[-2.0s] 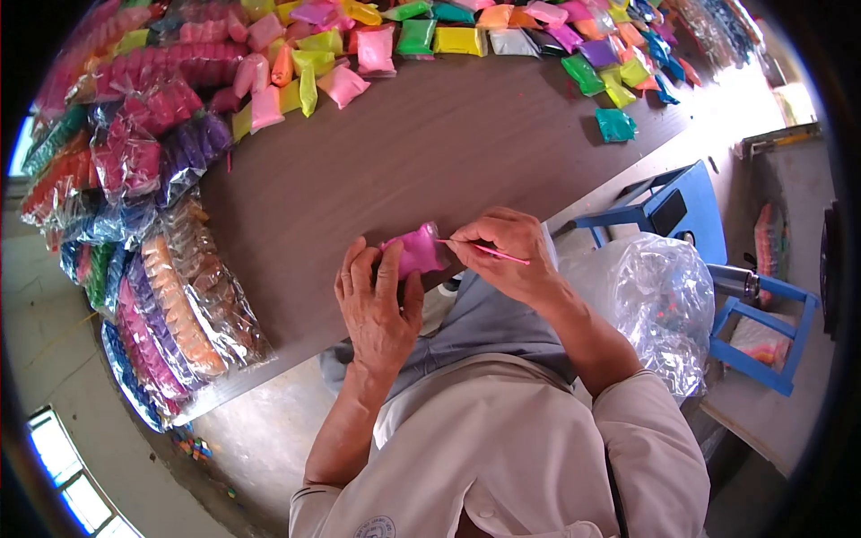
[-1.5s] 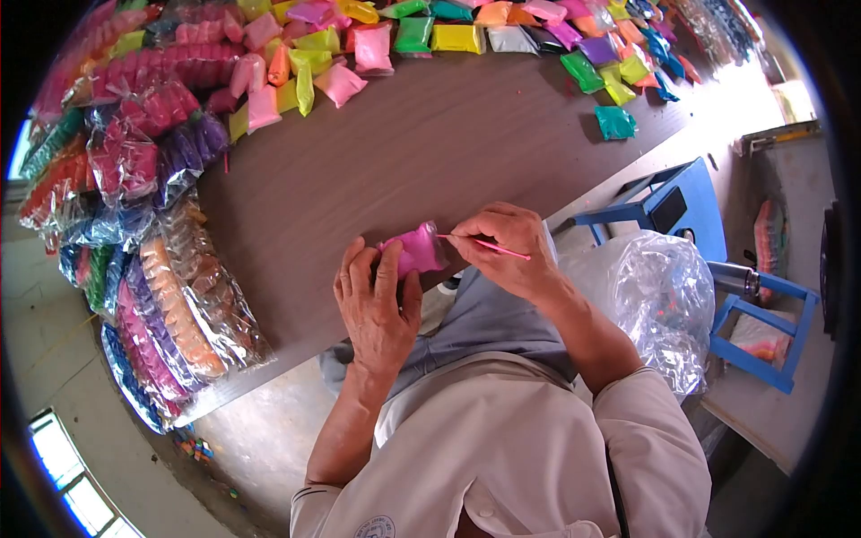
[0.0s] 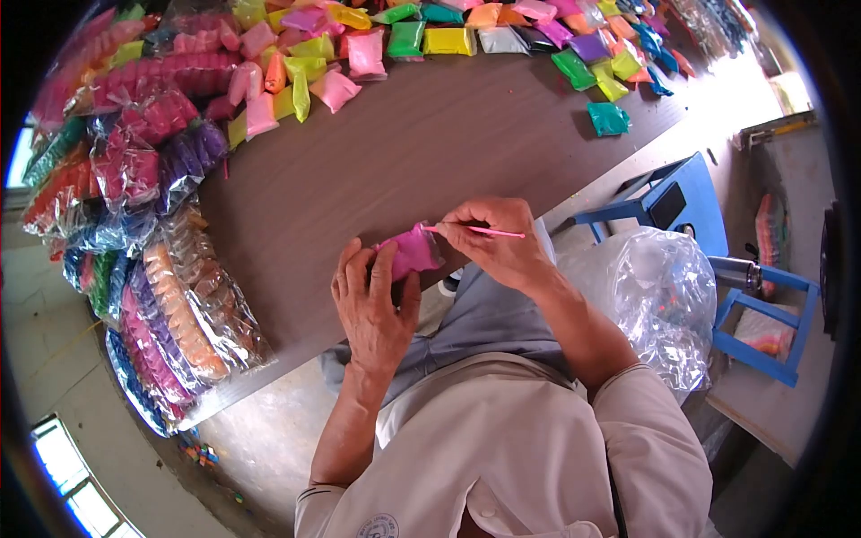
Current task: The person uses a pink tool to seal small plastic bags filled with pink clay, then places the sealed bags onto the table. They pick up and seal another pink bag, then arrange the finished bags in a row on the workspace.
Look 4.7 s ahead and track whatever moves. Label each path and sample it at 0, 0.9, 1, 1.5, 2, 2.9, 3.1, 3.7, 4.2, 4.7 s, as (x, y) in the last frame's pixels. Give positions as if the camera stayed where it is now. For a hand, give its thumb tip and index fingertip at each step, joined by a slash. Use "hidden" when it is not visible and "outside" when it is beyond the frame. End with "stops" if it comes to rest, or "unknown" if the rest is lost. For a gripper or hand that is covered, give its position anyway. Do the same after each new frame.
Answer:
small bag of pink clay: (410, 252) (409, 249) (407, 248) (407, 244) (402, 245) (398, 234) (401, 233) (399, 232) (392, 236) (356, 247)
thin pink plastic tool: (475, 230) (469, 240) (468, 241) (454, 230) (444, 221) (459, 208) (453, 208) (432, 197) (461, 171) (460, 162)
left hand: (408, 276)/(391, 244) (403, 272)/(388, 244) (403, 271)/(387, 245) (398, 267)/(386, 242) (397, 264)/(384, 243) (394, 254)/(382, 237) (394, 254)/(382, 237) (393, 254)/(382, 236) (390, 252)/(378, 240) (334, 259)/(354, 258)
right hand: (442, 232)/(452, 230) (437, 234)/(446, 231) (434, 232)/(443, 229) (420, 221)/(429, 219) (419, 221)/(424, 219) (426, 211)/(435, 205) (420, 212)/(427, 204) (401, 205)/(411, 201) (428, 166)/(434, 163) (483, 137)/(472, 107)

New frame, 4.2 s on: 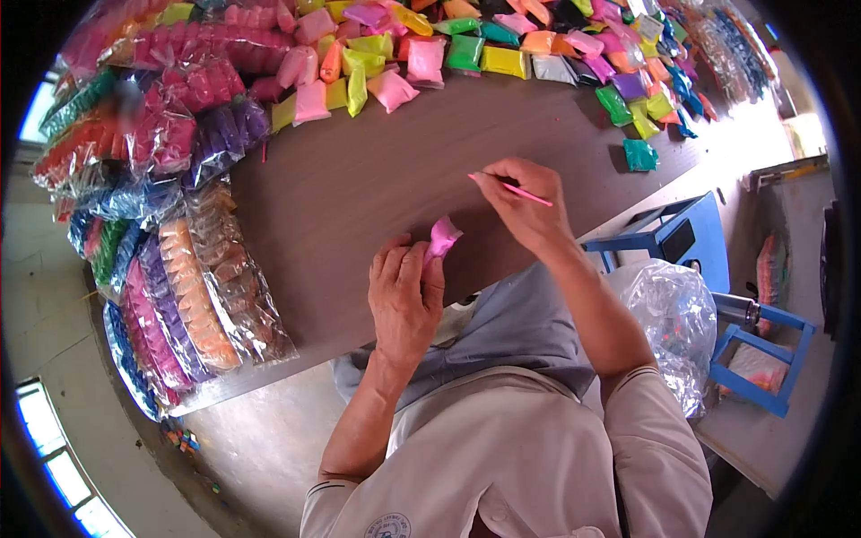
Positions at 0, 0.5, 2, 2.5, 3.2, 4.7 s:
small bag of pink clay: (440, 242) (401, 249) (428, 265) (433, 267) stops
left hand: (436, 258)/(426, 245) (380, 258)/(395, 260) (430, 269)/(421, 258) (437, 271)/(426, 258) (439, 273)/(426, 264) (437, 272)/(425, 270)
right hand: (481, 179)/(486, 177) (538, 159)/(532, 131) (449, 254)/(436, 247) (457, 252)/(455, 245) (500, 212)/(494, 214) (510, 213)/(494, 189)

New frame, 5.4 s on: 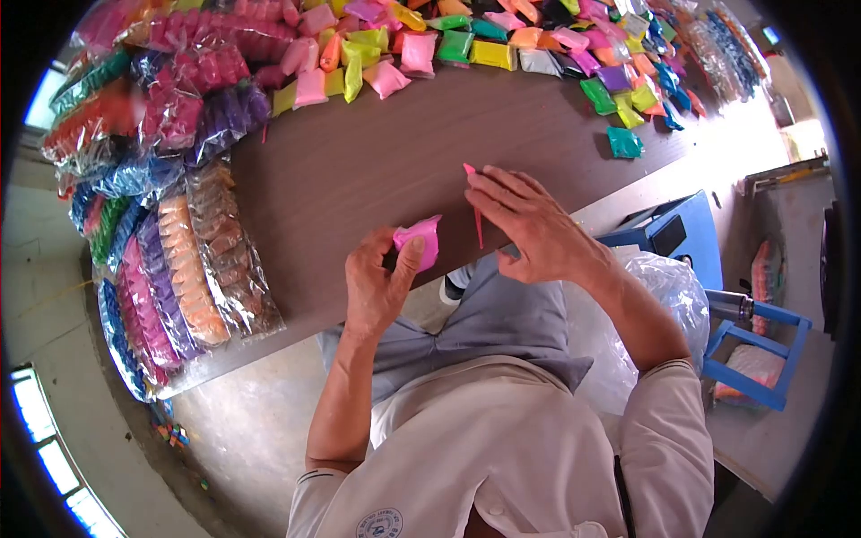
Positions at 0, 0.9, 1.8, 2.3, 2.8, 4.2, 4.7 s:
thin pink plastic tool: (476, 204) (492, 188) (478, 193) (479, 204) (485, 200) (460, 215) (492, 193)
right hand: (506, 244)/(476, 193) (483, 194)/(474, 191) (468, 199)/(462, 194) (468, 213)/(461, 201) (473, 206)/(470, 202) (455, 220)/(456, 214) (475, 194)/(483, 194)

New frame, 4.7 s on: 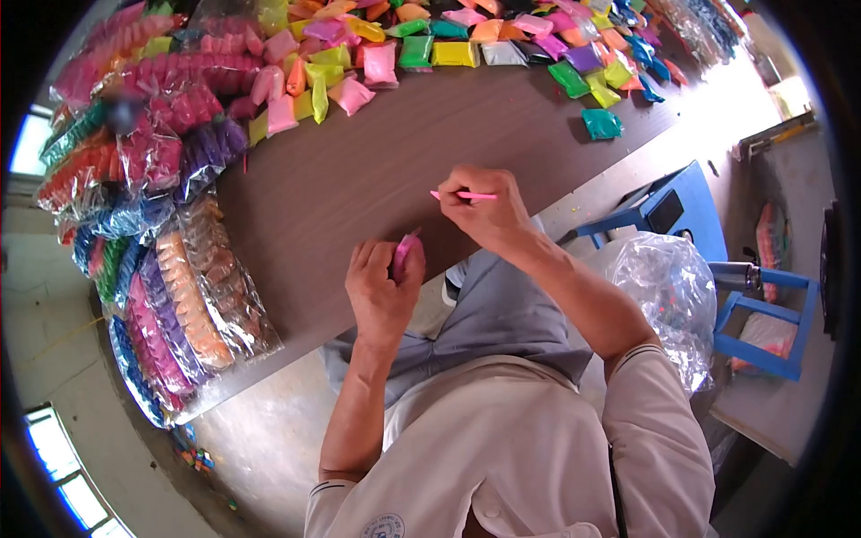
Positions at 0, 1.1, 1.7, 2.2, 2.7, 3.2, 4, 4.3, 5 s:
thin pink plastic tool: (463, 195) (454, 226) (438, 231) (473, 205) (461, 229) (463, 232) (465, 244) (461, 249) (451, 245)
right hand: (447, 198)/(454, 198) (435, 231)/(438, 229) (427, 233)/(432, 227) (446, 205)/(457, 206) (438, 236)/(441, 236) (441, 239)/(441, 233) (437, 241)/(442, 236) stops

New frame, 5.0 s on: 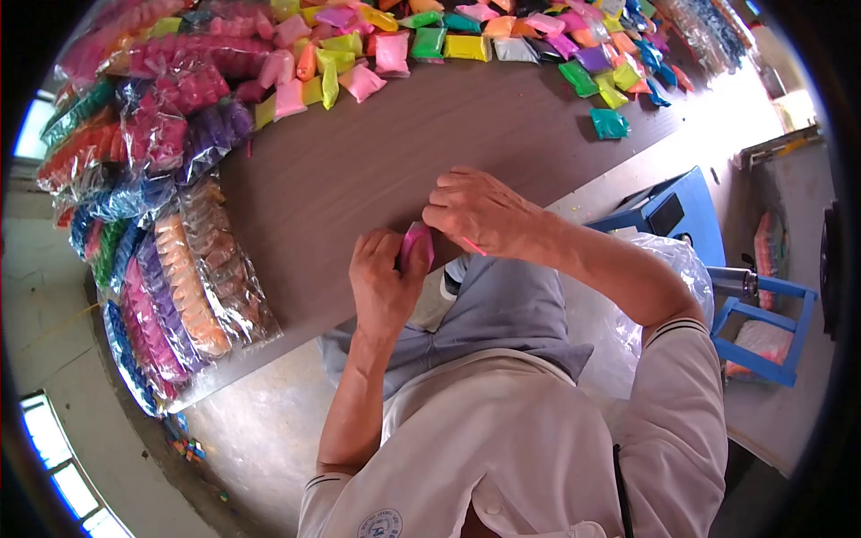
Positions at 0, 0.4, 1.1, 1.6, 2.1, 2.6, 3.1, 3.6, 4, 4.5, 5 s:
small bag of pink clay: (416, 246) (417, 251) (414, 249) (404, 253) (409, 254) (412, 256) (415, 256) (427, 243) (416, 248) (423, 246) (409, 224)
thin pink plastic tool: (459, 235) (528, 171) (486, 214) (472, 241) (473, 242) (472, 241) (475, 238) (491, 209) (468, 206) (478, 220) (472, 236)
left hand: (416, 247)/(405, 249) (419, 248)/(404, 254) (414, 246)/(405, 246) (422, 253)/(407, 243) (427, 255)/(409, 243) (428, 256)/(413, 245) (435, 260)/(414, 247) (425, 270)/(411, 244) (391, 239)/(405, 240) (406, 242)/(408, 249) (406, 239)/(407, 236)
right hand: (448, 231)/(455, 225) (501, 168)/(508, 170) (452, 210)/(439, 204) (427, 244)/(422, 238) (430, 239)/(421, 243) (430, 238)/(421, 241) (433, 235)/(424, 239) (451, 210)/(433, 210) (427, 213)/(408, 211) (432, 226)/(431, 232) (417, 227)/(421, 240)

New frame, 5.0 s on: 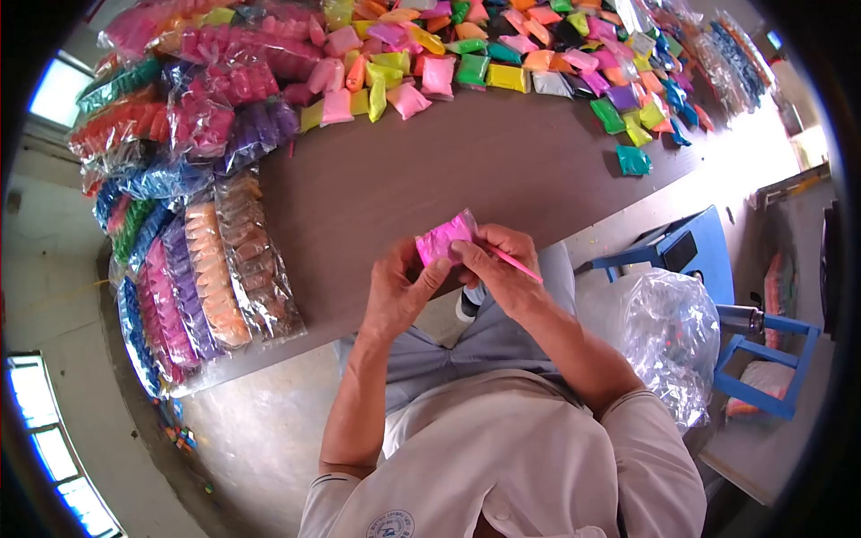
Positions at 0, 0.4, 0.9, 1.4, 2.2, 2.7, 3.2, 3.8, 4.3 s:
small bag of pink clay: (445, 239) (441, 242) (447, 246) (444, 252) (422, 264) (398, 264) (398, 264) (399, 266) (408, 275)
thin pink plastic tool: (503, 256) (482, 231) (477, 218) (494, 236) (494, 256) (470, 229) (453, 251) (453, 233) (461, 215)
left hand: (442, 253)/(441, 251) (448, 257)/(439, 253) (437, 254)/(438, 251) (436, 256)/(434, 254) (409, 251)/(426, 260) (373, 243)/(411, 264) (373, 238)/(408, 262) (375, 241)/(409, 262) (388, 254)/(412, 275)
right hand: (454, 243)/(455, 255) (440, 245)/(440, 239) (439, 243)/(433, 233) (441, 239)/(448, 240) (460, 254)/(455, 245) (431, 223)/(429, 216) (427, 232)/(421, 224) (428, 221)/(426, 213) (422, 216)/(416, 222)

